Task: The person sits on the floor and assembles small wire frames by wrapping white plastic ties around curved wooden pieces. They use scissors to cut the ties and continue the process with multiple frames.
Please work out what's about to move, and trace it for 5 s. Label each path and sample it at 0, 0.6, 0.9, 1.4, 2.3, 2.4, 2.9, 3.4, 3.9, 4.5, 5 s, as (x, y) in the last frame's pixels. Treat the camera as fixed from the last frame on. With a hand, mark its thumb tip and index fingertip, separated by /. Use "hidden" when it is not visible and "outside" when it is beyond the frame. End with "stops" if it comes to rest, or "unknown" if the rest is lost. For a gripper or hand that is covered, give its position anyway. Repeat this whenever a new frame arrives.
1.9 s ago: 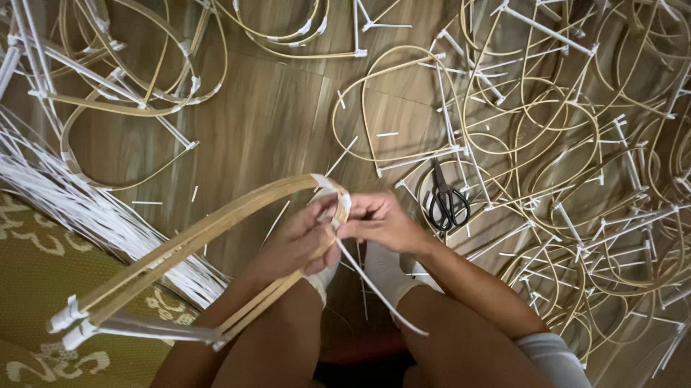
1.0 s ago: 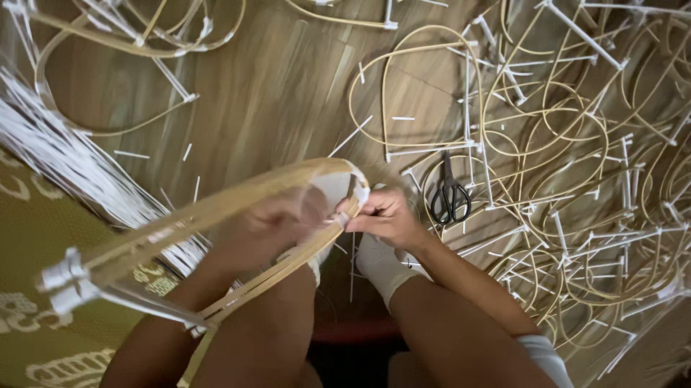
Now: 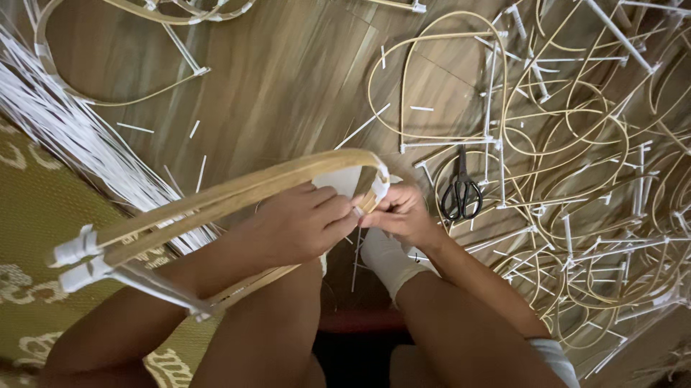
double bamboo arch frame with white bindings: (216, 226) (222, 222) (221, 223) (222, 227) (225, 232) (223, 236) (225, 224) (259, 271) (308, 77) (309, 89) (401, 176)
black scissors: (461, 189) (461, 189) (461, 189) (461, 189) (461, 189) (461, 189) (461, 189) (461, 189) (471, 179) (466, 186) (392, 193)
white plastic tie: (355, 210) (357, 214) (355, 215) (351, 216) (356, 208) (355, 205) (335, 179) (310, 145) (331, 127) (365, 98) (391, 131)
left hand: (344, 227)/(354, 216) (343, 227)/(352, 215) (351, 226)/(361, 213) (318, 239)/(337, 228) (358, 213)/(355, 204) (354, 211)/(353, 203) (349, 210)/(346, 210) (313, 191)/(317, 172) (193, 62)/(212, 60) (267, 142)/(285, 145) (310, 149)/(311, 167)
right hand: (364, 221)/(355, 202) (366, 226)/(359, 207) (362, 228)/(358, 214) (364, 226)/(355, 208) (366, 226)/(361, 187) (363, 224)/(355, 197) (364, 223)/(358, 179) (357, 218)/(347, 189) (457, 197)/(471, 182) (470, 207)/(486, 186) (403, 210)/(408, 179)

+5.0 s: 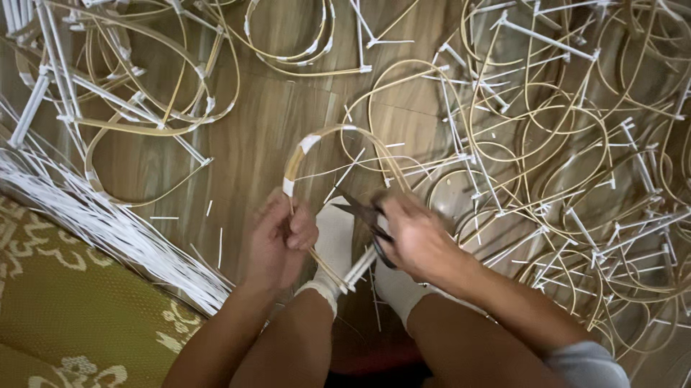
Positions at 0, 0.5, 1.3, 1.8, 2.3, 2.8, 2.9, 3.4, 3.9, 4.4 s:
double bamboo arch frame with white bindings: (345, 199) (357, 209) (236, 114) (271, 112) (271, 112) (271, 112) (271, 112) (271, 112) (271, 112) (274, 130)
black scissors: (369, 221) (358, 222) (402, 222) (444, 259) (431, 273) (440, 278) stops
pair of bamboo arches with white crossbars: (405, 119) (405, 119) (405, 119) (405, 119) (405, 119) (416, 150) (420, 141) (401, 155) (401, 164) (432, 155)
white plastic tie: (337, 169) (351, 171) (241, 119) hidden hidden hidden hidden (285, 138) stops
left hand: (285, 199)/(288, 212) (297, 208)/(302, 217) (209, 161)/(217, 165) (304, 145)/(298, 130) (382, 125)/(363, 110) (384, 138)/(379, 126) (399, 156)/(400, 142) (407, 204)/(415, 201) (404, 232)/(410, 219) (241, 123)/(224, 114)
right hand: (386, 234)/(381, 206) (365, 234)/(372, 203) (387, 230)/(399, 222) (432, 265)/(444, 262) (430, 286)/(440, 282) (428, 239)/(429, 225) (428, 224)/(430, 207) (417, 207)/(408, 186) (420, 198)/(401, 184) (441, 207)/(422, 192)

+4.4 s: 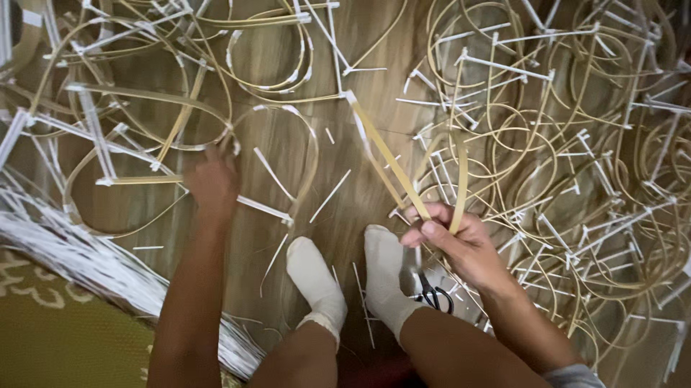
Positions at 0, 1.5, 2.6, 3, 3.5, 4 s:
pair of bamboo arches with white crossbars: (416, 178) (359, 221) (342, 209) (345, 212) (346, 217) (344, 219)
left hand: (231, 158)/(214, 151) (363, 239)/(361, 209) (318, 213)/(313, 223) (315, 218)/(308, 232) (315, 222)/(311, 233) (323, 227)/(325, 221)
right hand: (429, 227)/(410, 214) (357, 281)/(351, 256) (368, 200)/(362, 195) (379, 200)/(372, 195) (378, 207)/(370, 201) (372, 224)/(360, 224)

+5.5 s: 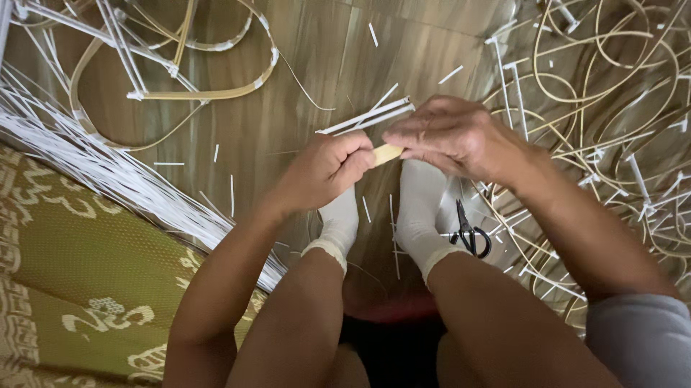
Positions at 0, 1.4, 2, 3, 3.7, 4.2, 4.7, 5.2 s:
pair of bamboo arches with white crossbars: (382, 145) (381, 137) (363, 132) (235, 126) (211, 125) (198, 118) (208, 125) (183, 134)
white plastic tie: hidden hidden hidden hidden hidden hidden (183, 197) (199, 179)
left hand: (372, 158)/(368, 163) (379, 140)/(371, 156) (357, 139)/(350, 157) (246, 188)/(252, 200) (227, 193)/(239, 210) (227, 194)/(237, 199) (229, 192)/(239, 204) (200, 203)/(219, 202)
right hand: (407, 162)/(392, 143) (403, 144)/(391, 128) (383, 139)/(367, 121) (192, 215)/(182, 206) (180, 189)/(182, 188) (182, 203)/(184, 188) (182, 198)/(187, 201) (220, 184)/(216, 180)

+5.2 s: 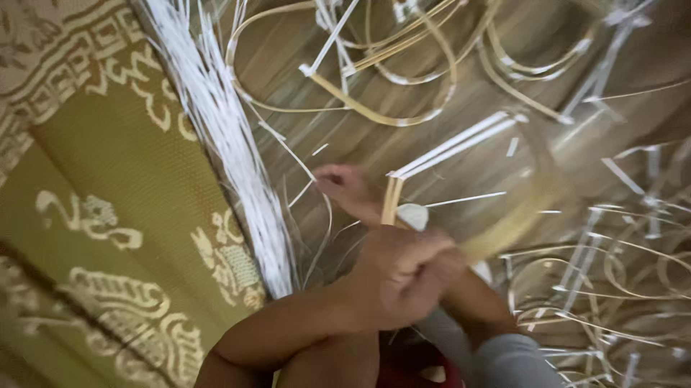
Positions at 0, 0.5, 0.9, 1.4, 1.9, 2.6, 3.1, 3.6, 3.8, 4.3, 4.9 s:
pair of bamboo arches with white crossbars: (480, 194) (456, 211) (569, 226) (661, 281) (660, 250) (543, 169) (526, 167) (631, 265) (603, 251) (555, 259) (539, 249)
white plastic tie: (302, 167) (482, 231) hidden (663, 340) (581, 241) (547, 267) (569, 284) (570, 313) (586, 300) (548, 283) (531, 285)
left hand: (458, 261)/(455, 263) (396, 253)/(393, 266) (504, 250)/(487, 255) (579, 303)/(550, 315) (596, 274)/(590, 283) (481, 182)/(484, 203) (454, 186)/(458, 205) (585, 302)/(559, 307) (556, 278)/(537, 289) (514, 245)/(503, 250) (507, 239)/(490, 240)
right hand: (318, 184)/(313, 178) (528, 269)/(522, 261) unknown

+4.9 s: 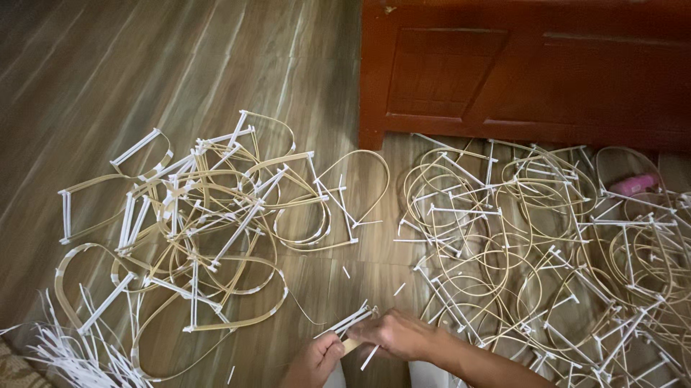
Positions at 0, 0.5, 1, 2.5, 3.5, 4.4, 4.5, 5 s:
pair of bamboo arches with white crossbars: (348, 334) (338, 334) (341, 338) (353, 337) (351, 339) (347, 344) (348, 339) (334, 318)
white plastic tie: (369, 357) (366, 348) (372, 343) (376, 343) (370, 340) (371, 351) (367, 347) (354, 332)
left hand: (340, 346)/(337, 356) (309, 355)/(313, 355) (316, 354)/(319, 360) (344, 353)/(339, 366) (340, 352)/(339, 366) (339, 357)/(335, 372) (334, 353)/(334, 367) (313, 342)/(317, 360)
right hand: (371, 346)/(353, 332) (370, 337)/(349, 326) (367, 338)/(353, 327) (375, 350)/(362, 339) (369, 350)/(358, 342) (367, 354)/(359, 345) (361, 349)/(350, 339) (345, 340)/(352, 368)

